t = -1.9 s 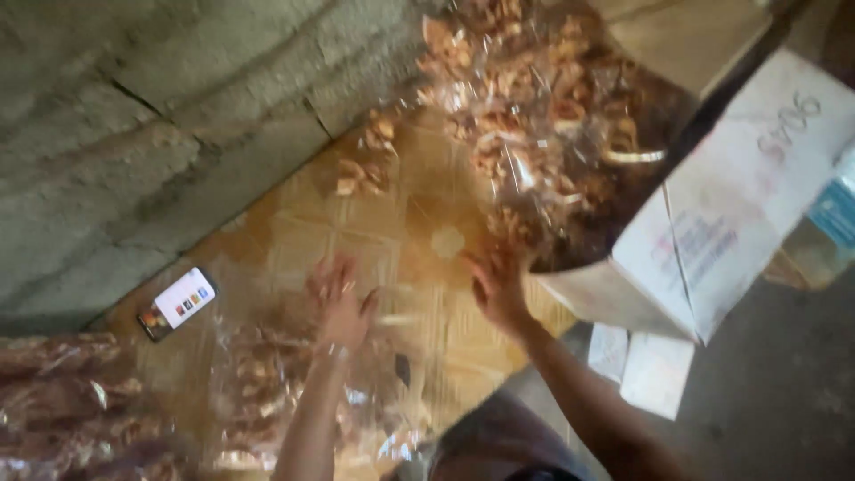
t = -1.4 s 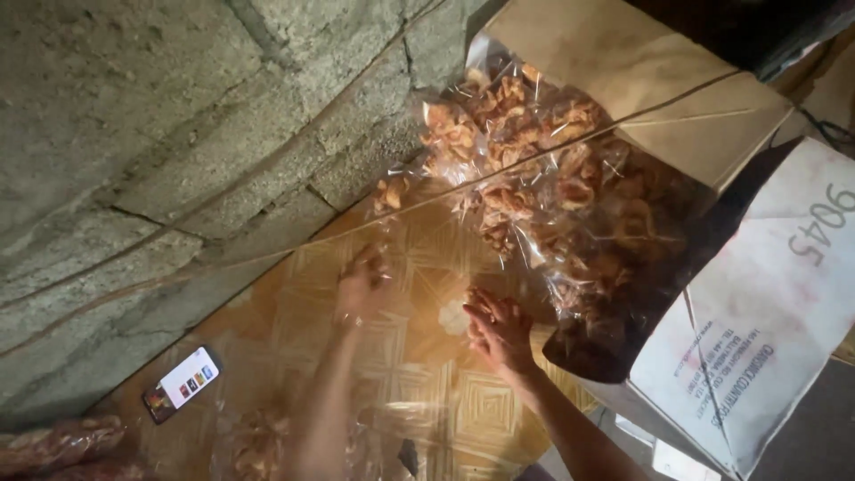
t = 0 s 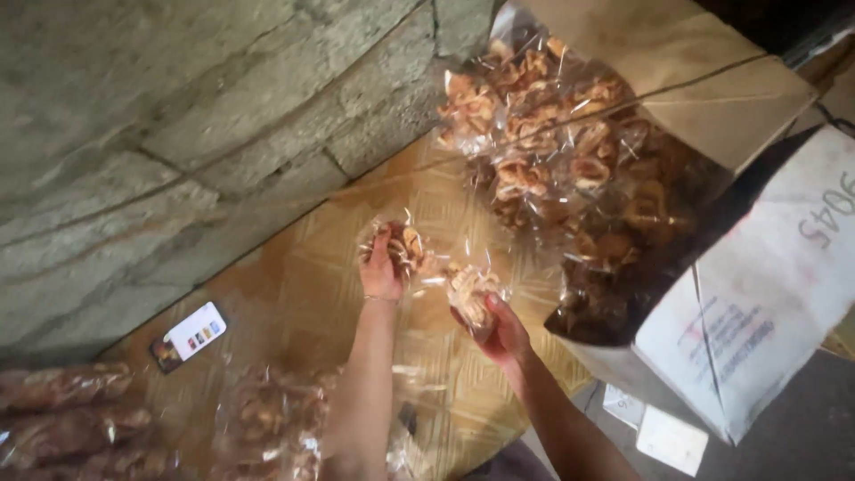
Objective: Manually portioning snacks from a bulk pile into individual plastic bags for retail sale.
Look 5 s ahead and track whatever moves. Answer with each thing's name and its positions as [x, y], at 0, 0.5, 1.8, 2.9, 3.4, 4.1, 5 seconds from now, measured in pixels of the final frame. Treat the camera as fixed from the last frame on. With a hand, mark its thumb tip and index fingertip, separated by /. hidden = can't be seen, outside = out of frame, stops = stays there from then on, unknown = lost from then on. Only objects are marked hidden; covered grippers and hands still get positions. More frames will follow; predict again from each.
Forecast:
large clear bag of snack packets: [294, 425] [294, 425] [297, 415] [301, 429] [320, 422] stops
small clear snack packet: [470, 291] [449, 326] [434, 450] hidden hidden hidden hidden
small clear snack packet: [398, 247] [406, 286] hidden hidden hidden hidden hidden
left hand: [383, 221]/[390, 233] [413, 278]/[410, 272] [390, 433]/[392, 427] [389, 468]/[400, 384] [495, 381]/[496, 331] [686, 286]/[696, 270] [448, 238]/[448, 225]
right hand: [494, 291]/[477, 288] [464, 323]/[454, 324] [445, 448]/[439, 400] [398, 428]/[388, 408] [500, 446]/[499, 411] [554, 387]/[551, 368] [525, 364]/[521, 351]

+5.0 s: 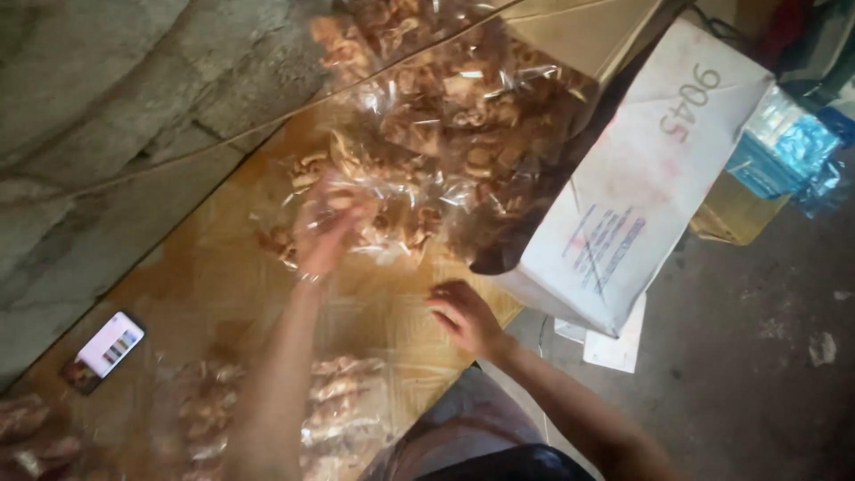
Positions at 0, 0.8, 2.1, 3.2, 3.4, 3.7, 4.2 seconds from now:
large clear bag of snack packets: [274, 417] [274, 417] [256, 409] [280, 363] [274, 359] [277, 359] [273, 383]
small clear snack packet: [341, 203] [355, 298] [320, 328] [419, 437] [429, 416] [386, 437] [348, 440]
left hand: [328, 199]/[329, 185] [310, 284]/[324, 273] [258, 340]/[266, 340] [374, 436]/[328, 435] [352, 434]/[328, 431] [342, 447]/[342, 451] outside
right hand: [433, 309]/[426, 297] [383, 292]/[371, 271] [351, 321]/[324, 299] [440, 463]/[409, 417] [459, 437]/[425, 395] [415, 451]/[379, 412] [366, 467]/[336, 425]

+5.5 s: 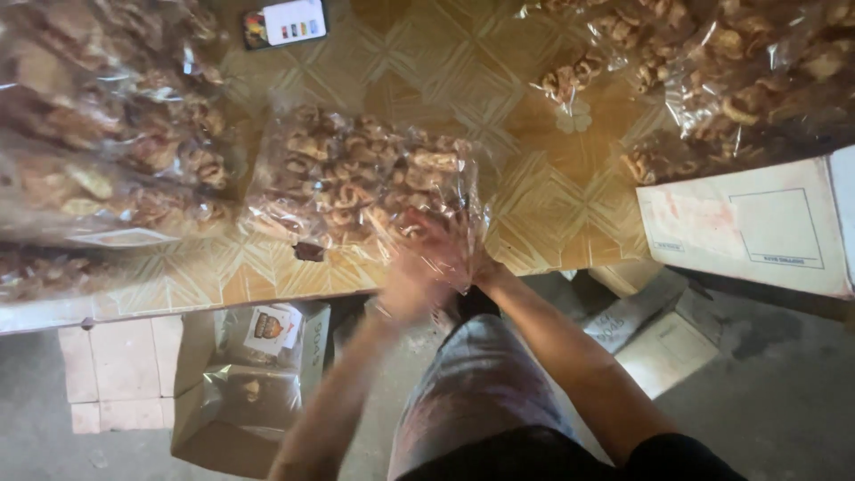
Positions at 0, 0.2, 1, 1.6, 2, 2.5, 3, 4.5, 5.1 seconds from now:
large clear bag of snack packets: [363, 184] [362, 185] [366, 200] [359, 207] [356, 201] [357, 193] [368, 171] [367, 154] [367, 154]
white printed label card: hidden hidden hidden hidden hidden hidden hidden [247, 330] [441, 181]
left hand: [463, 271]/[453, 241] [423, 238]/[402, 194] [458, 212]/[443, 170] [460, 212]/[444, 171] [458, 212]/[445, 172] [465, 219]/[455, 174] [470, 237]/[460, 196] [223, 353]/[224, 352] [416, 205]/[403, 208]
right hand: [413, 256]/[409, 212] [420, 261]/[412, 217] [465, 213]/[462, 207] [463, 205]/[462, 187] [463, 169]/[470, 158] [453, 270]/[453, 250] [463, 234]/[460, 228] [450, 240]/[453, 225] [463, 239]/[463, 221]

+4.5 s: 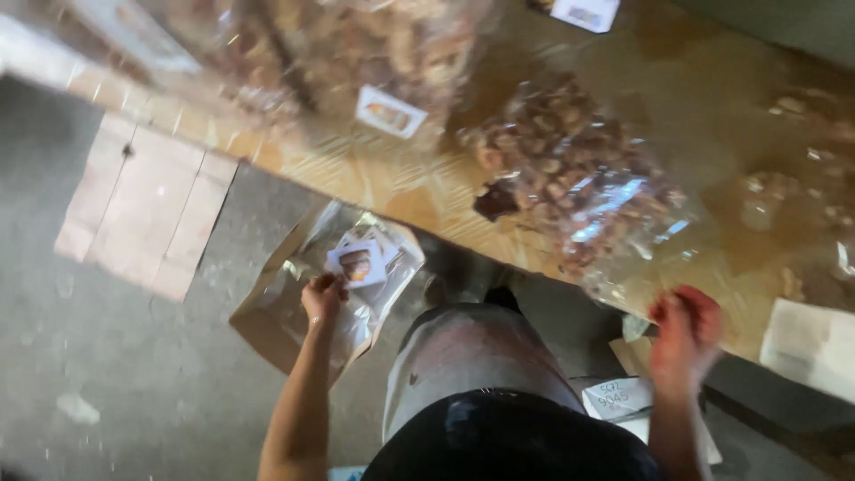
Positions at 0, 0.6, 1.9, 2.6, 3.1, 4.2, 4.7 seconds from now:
large clear bag of snack packets: [577, 174] [577, 174] [579, 186] [542, 174] [548, 172] [548, 171] [532, 169]
small clear snack packet: [771, 190] [771, 190] [757, 186] [717, 255] hidden hidden hidden
small clear snack packet: [843, 313] [843, 313] [843, 313] [843, 313] [843, 313] [821, 249] [719, 264]
white printed label card: [357, 265] [634, 234] [626, 227] stops
left hand: [341, 277]/[339, 277] [634, 251]/[622, 248] [719, 286]/[705, 283] [695, 199]/[690, 195] [705, 212]/[702, 201] [696, 212]/[707, 189] [678, 202]/[691, 186]
right hand: [669, 300]/[680, 290] [687, 307]/[668, 286] [754, 177]/[748, 161] [707, 261]/[739, 257] [698, 219]/[705, 216] [788, 242]/[841, 240] [686, 279]/[720, 256]

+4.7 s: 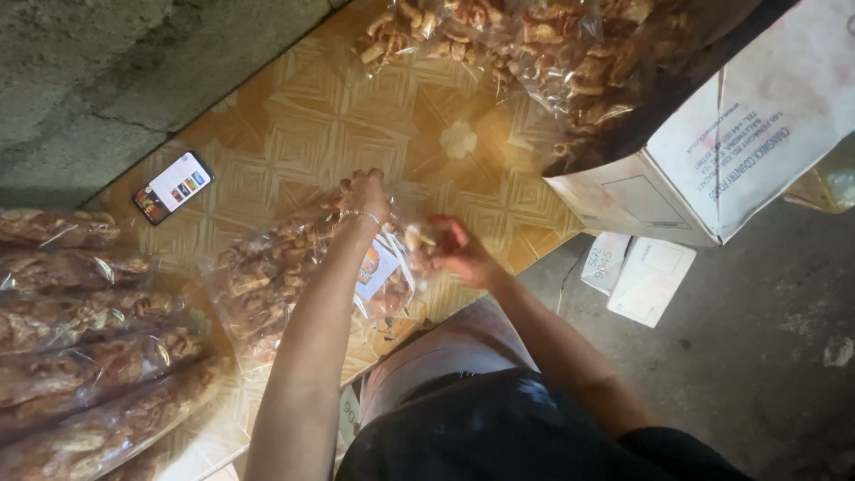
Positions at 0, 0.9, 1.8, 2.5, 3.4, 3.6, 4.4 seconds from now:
large clear bag of snack packets: [305, 278] [297, 288] [313, 388] [333, 356] [359, 340] [354, 338] [346, 318]
small clear snack packet: [422, 243] [386, 249] hidden hidden hidden hidden hidden
white printed label card: [373, 269] [373, 269] hidden [359, 375] hidden hidden [351, 346]
left hand: [383, 203]/[380, 179] [354, 174]/[357, 180] [157, 357]/[198, 336] [169, 325]/[183, 310] [438, 266]/[451, 253] [466, 276]/[476, 278] [464, 362]/[451, 359]
right hand: [431, 261]/[433, 218] [388, 277]/[391, 224] [311, 427]/[255, 392] [359, 356]/[264, 346] [328, 405]/[270, 380] [330, 402]/[290, 365] [349, 344]/[273, 308]

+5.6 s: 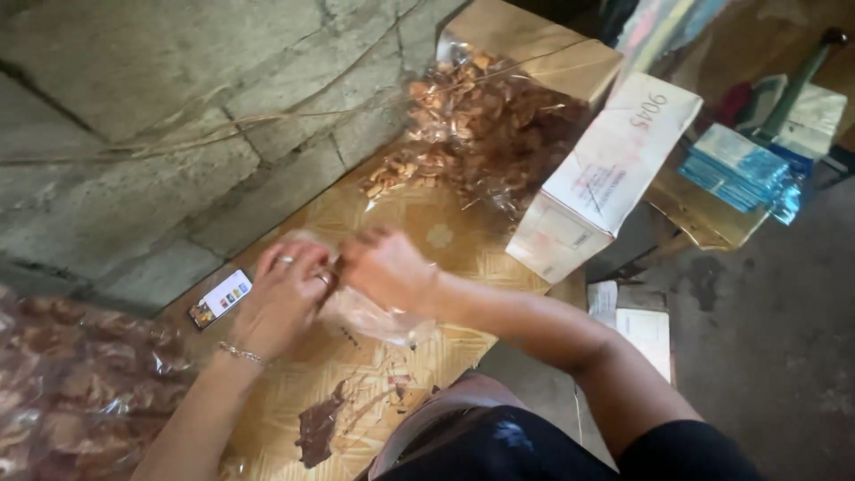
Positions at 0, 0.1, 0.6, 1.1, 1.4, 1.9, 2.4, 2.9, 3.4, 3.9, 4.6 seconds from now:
large clear bag of snack packets: [367, 294] [372, 300] [359, 293] [351, 297] [354, 300] [342, 290] [379, 303] [385, 307] [384, 306] [377, 308] [341, 281]
left hand: [330, 294]/[323, 288] [333, 287]/[324, 285] [319, 282]/[306, 285] [349, 282]/[328, 271] [341, 256]/[335, 258] [375, 296]/[357, 299] [429, 365]/[422, 363] [430, 370]/[428, 361] [426, 365]/[432, 357] [428, 374]/[424, 369] [331, 256]/[319, 260]
right hand: [350, 271]/[358, 273] [349, 274]/[358, 276] [405, 236]/[399, 229] [372, 260]/[382, 257] [369, 261]/[372, 250] [399, 278]/[393, 285] [385, 341]/[359, 313] [380, 337]/[357, 311] [338, 322]/[324, 290] [376, 356]/[354, 330] [378, 270]/[356, 237]

